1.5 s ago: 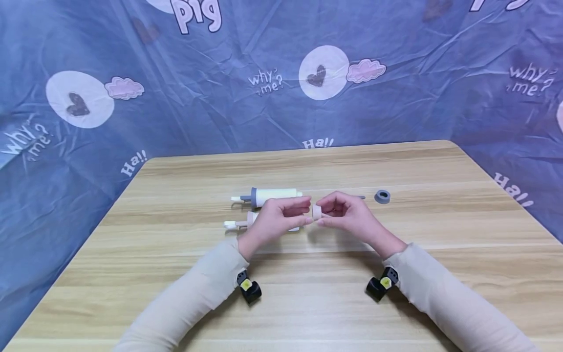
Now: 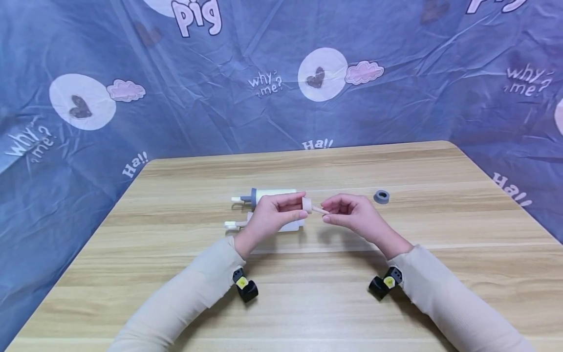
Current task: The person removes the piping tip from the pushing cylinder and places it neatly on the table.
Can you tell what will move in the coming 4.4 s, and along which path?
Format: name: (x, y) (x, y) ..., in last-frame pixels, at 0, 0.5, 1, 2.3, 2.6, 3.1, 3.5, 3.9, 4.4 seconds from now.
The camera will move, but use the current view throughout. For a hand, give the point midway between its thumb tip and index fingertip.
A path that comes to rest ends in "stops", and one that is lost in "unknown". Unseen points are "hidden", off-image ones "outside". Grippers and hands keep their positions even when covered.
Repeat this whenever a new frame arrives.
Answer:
pale pink screw ring: (307, 204) (306, 205) (309, 209) (314, 215) (313, 213) (314, 209) (316, 209) (321, 208) (337, 205)
pale pink piping tip: (319, 210) (317, 209) (317, 210) (304, 214) (303, 213) (305, 211) (307, 211) (311, 210) (323, 207)
left hand: (312, 204) (312, 207) (313, 210) (318, 214) (317, 212) (319, 210) (321, 209) (325, 209) (337, 206)
right hand: (330, 213) (331, 213) (329, 213) (326, 217) (326, 213) (321, 212) (322, 213) (327, 212) (344, 206)

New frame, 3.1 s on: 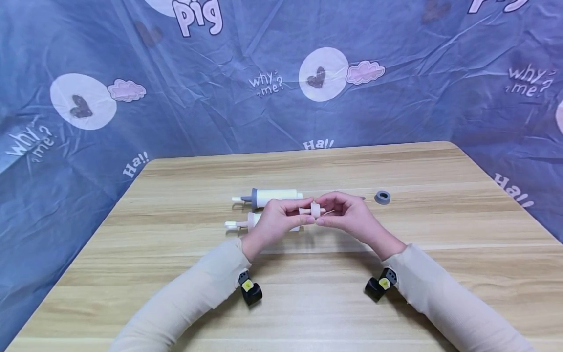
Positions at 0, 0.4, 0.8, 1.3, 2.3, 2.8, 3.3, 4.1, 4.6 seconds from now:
pale pink screw ring: (315, 209) (317, 209) (322, 208) (338, 205) (386, 200) (389, 213) stops
pale pink piping tip: (306, 211) (308, 211) (312, 210) (324, 208) (355, 211) (358, 216) stops
left hand: (320, 210) (322, 210) (327, 210) (338, 207) (364, 212) (368, 219) (369, 223) stops
right hand: (322, 212) (323, 213) (328, 212) (345, 207) (393, 199) (395, 212) stops

